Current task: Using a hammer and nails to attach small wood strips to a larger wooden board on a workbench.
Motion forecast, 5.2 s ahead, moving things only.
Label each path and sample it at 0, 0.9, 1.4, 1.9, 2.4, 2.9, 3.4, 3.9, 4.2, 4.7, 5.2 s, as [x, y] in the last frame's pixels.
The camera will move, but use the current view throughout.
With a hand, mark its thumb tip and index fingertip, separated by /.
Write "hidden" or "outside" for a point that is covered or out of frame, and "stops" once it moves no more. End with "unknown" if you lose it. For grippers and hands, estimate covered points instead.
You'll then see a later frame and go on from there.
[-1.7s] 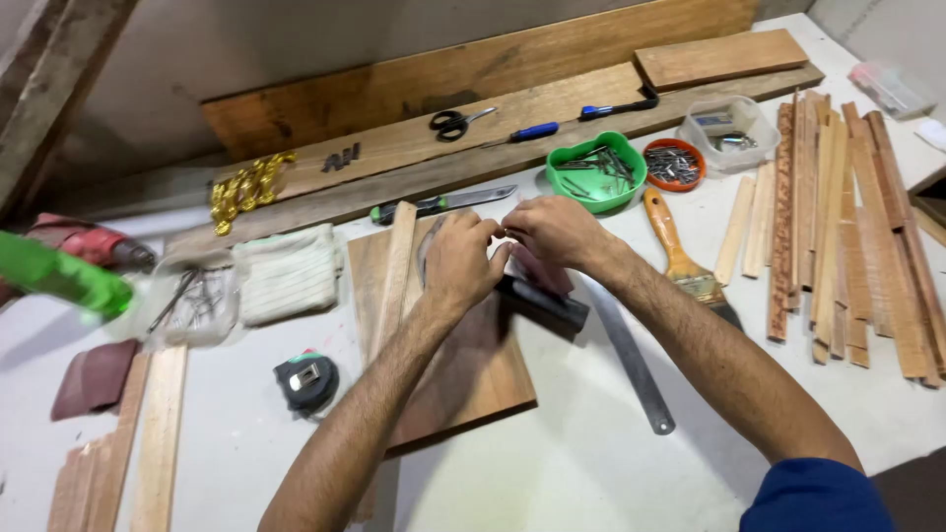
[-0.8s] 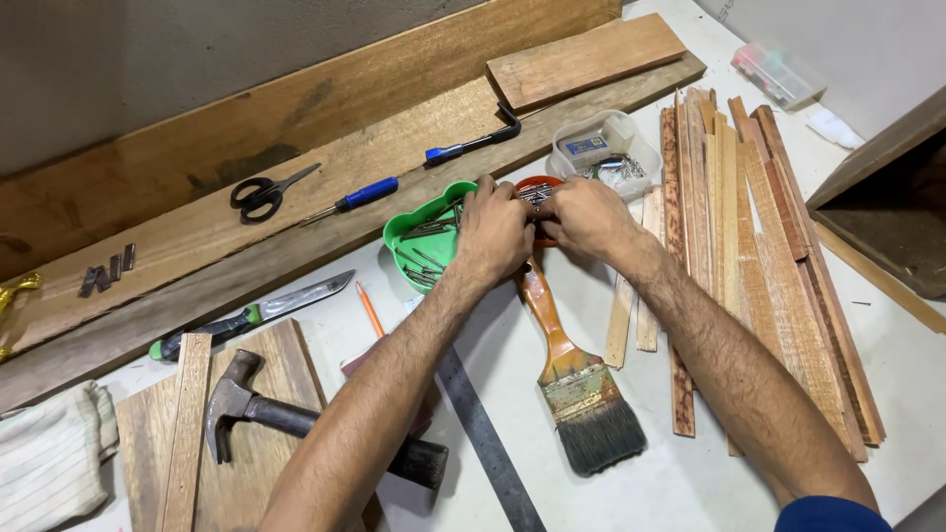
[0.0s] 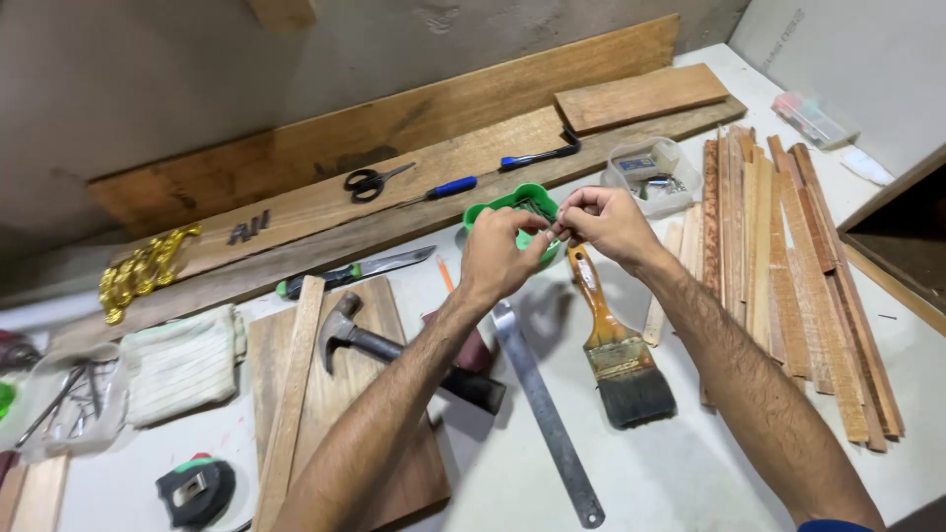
long light wooden strip: [284, 418] [283, 459] [287, 446] stops
claw hammer with black handle: [396, 355] [396, 355] [396, 355] [396, 355] [396, 355] [396, 355] [396, 355] [396, 355] [396, 355] [396, 355] [352, 366]
small steel nail: [556, 226] [280, 380] [283, 375] [286, 371] [286, 377] [283, 385] [289, 384] [282, 387] [280, 395] [278, 391] [282, 385]
left hand: [550, 236]/[545, 229] [274, 406]/[269, 399] [282, 409]/[273, 401] [291, 408]/[284, 400] [295, 402]/[288, 398] [295, 403]/[285, 400] [291, 402]/[287, 402] [288, 405]/[282, 399] [289, 405]/[284, 402] [290, 404]/[285, 401] [290, 402]/[279, 372]
right hand: [562, 212]/[558, 218] [296, 368]/[276, 368] [308, 366]/[296, 365] [296, 367]/[283, 364] [292, 367]/[284, 364] [288, 377]/[284, 375] [290, 375]/[293, 373] [286, 385]/[285, 379] [288, 385]/[283, 386] [294, 391]/[282, 371] [347, 372]/[364, 335]

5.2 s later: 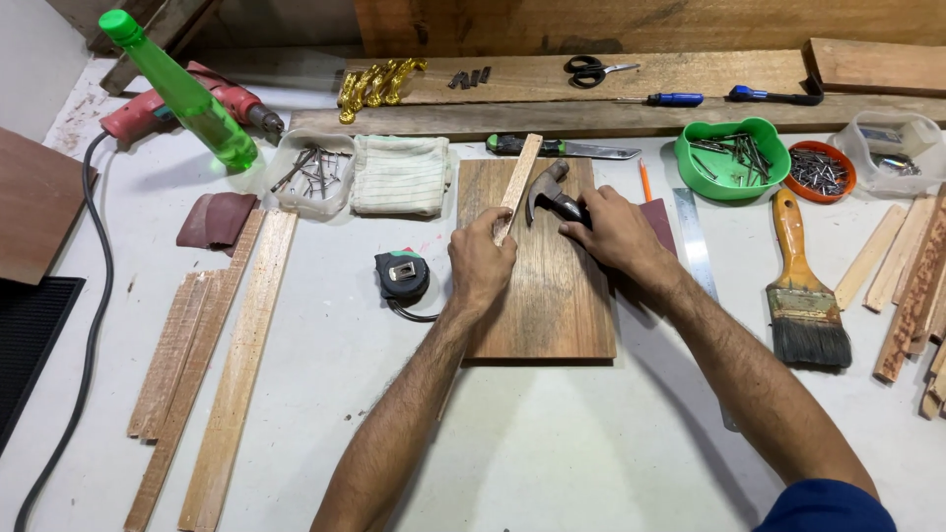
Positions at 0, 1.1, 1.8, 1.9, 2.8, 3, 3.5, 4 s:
claw hammer with black handle: [587, 222] [567, 205] [555, 220] [551, 224] [549, 217] [560, 206] [545, 218] [551, 211]
right hand: [562, 230]/[582, 204] [559, 218]/[564, 196] [551, 237]/[553, 197] [548, 241]/[549, 212] [549, 235]/[552, 211] [558, 226]/[562, 186] [547, 236]/[549, 205] [551, 230]/[558, 190]

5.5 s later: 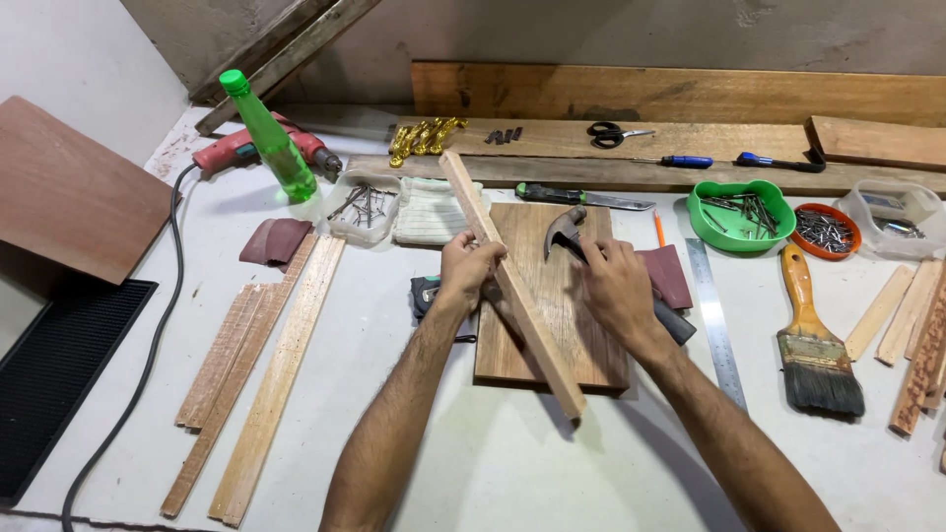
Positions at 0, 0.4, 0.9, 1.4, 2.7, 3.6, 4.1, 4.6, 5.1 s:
long light wooden strip: [510, 284] [457, 237] [437, 246] [437, 256] [469, 198] [508, 194] [501, 195] stops
left hand: [502, 247]/[490, 234] [467, 227]/[436, 224] [431, 246]/[412, 248] [517, 276]/[529, 243] [534, 251]/[530, 238] [532, 259]/[537, 247] [525, 262]/[532, 244] [522, 260]/[532, 243] [511, 262]/[524, 250]
right hand: [563, 286]/[582, 241] [535, 299]/[533, 272] [536, 274]/[535, 252] [542, 267]/[534, 251] [548, 276]/[548, 260] [544, 296]/[545, 269] [543, 294]/[545, 279] [541, 294]/[543, 285] [537, 297]/[541, 288]

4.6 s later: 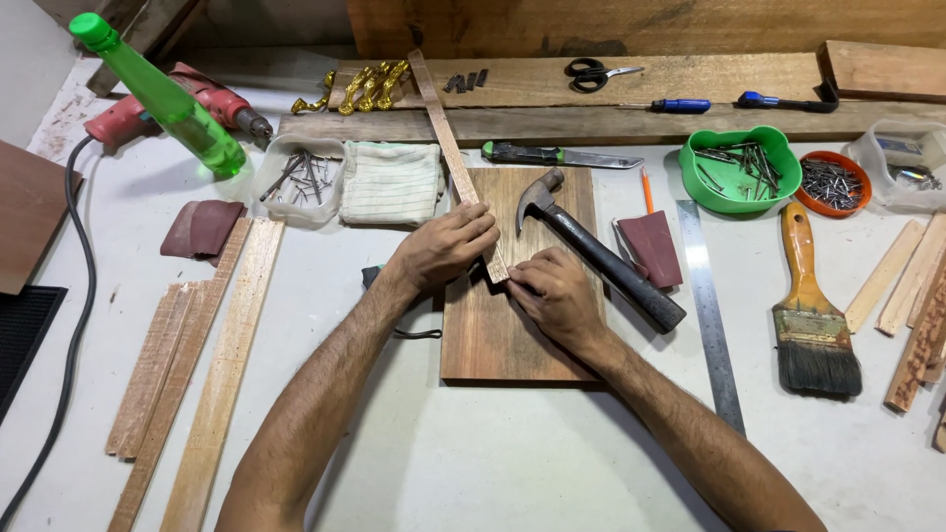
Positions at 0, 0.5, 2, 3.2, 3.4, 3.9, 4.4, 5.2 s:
long light wooden strip: [457, 167] [456, 171] [477, 163] [477, 163] [477, 163] [455, 178] [457, 165] [457, 161]
small steel nail: hidden hidden hidden [829, 166] [758, 170] [470, 228] [486, 237] [495, 233]
left hand: [486, 246]/[496, 227] [473, 249]/[487, 234] [796, 192]/[806, 187] [841, 170]/[837, 156] [759, 176]/[753, 167] [472, 220]/[466, 214] [482, 237]/[483, 228] [491, 244]/[492, 236]
right hand: [508, 286]/[511, 275] [504, 290]/[508, 279] [839, 195]/[839, 188] [839, 165]/[839, 159] [767, 172]/[768, 165] [506, 305]/[498, 265] [499, 280]/[497, 244] [511, 272]/[510, 240]

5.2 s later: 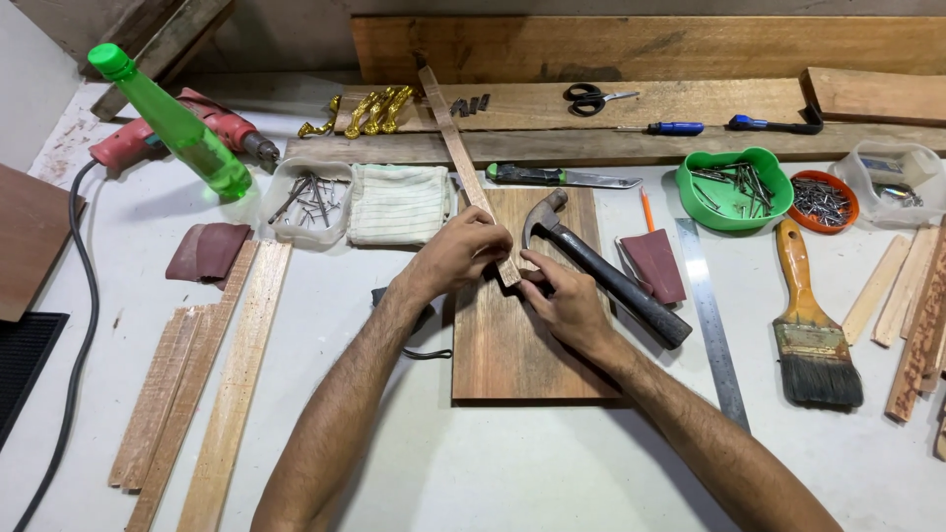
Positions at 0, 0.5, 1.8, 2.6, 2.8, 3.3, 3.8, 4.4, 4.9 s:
long light wooden strip: [469, 177] [464, 175] [516, 143] [508, 149] stops
claw hammer with black handle: [600, 267] [600, 267] [600, 267] [578, 261] [559, 239] stops
small steel nail: [510, 247] [492, 230] [535, 200] [520, 207] [517, 209] [478, 214] [470, 222] [468, 229] [471, 235]
left hand: [506, 258]/[506, 250] [491, 228]/[485, 220] [501, 223]/[489, 211] [489, 231]/[480, 216] [489, 229]/[474, 215] [489, 236]/[474, 215] [479, 241]/[461, 229] stops
right hand: [524, 285]/[524, 254] [512, 290]/[505, 268] [536, 196]/[537, 197] [542, 230]/[546, 225] [519, 208]/[517, 202] [480, 218]/[483, 209] [478, 214]/[476, 210] [474, 228]/[471, 218] [481, 234]/[471, 218]

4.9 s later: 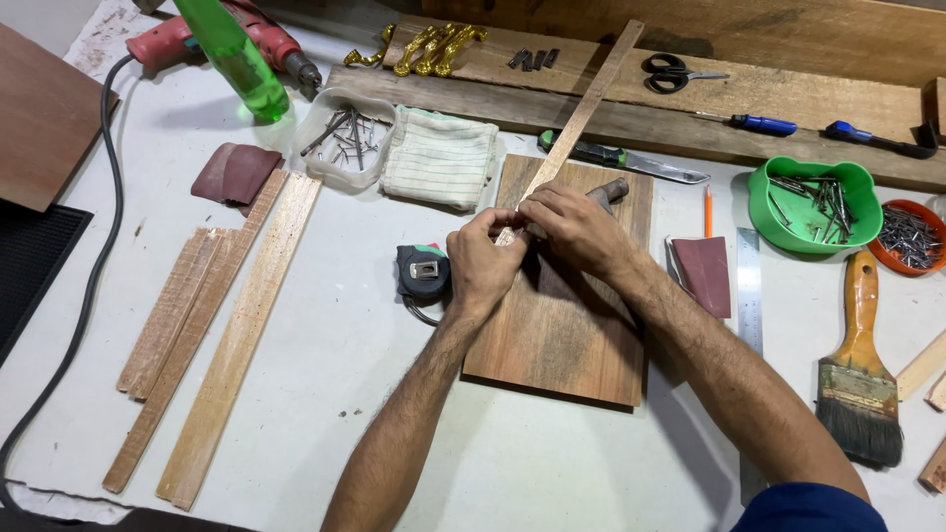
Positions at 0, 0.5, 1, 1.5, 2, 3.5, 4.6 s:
claw hammer with black handle: [606, 253] [606, 253] [606, 253] [606, 253] [606, 253] [606, 253] [632, 268]
left hand: [522, 233]/[514, 213] [529, 237]/[523, 214] [476, 215]/[483, 200] [462, 198]/[462, 182] [485, 203]/[474, 181] [533, 228]/[524, 211] [536, 220]/[531, 217]
right hand: [529, 226]/[522, 207] [564, 206]/[557, 182] [520, 200]/[517, 191] [496, 190]/[490, 187] [516, 159]/[517, 163] [541, 213]/[535, 209] [584, 233]/[608, 202]

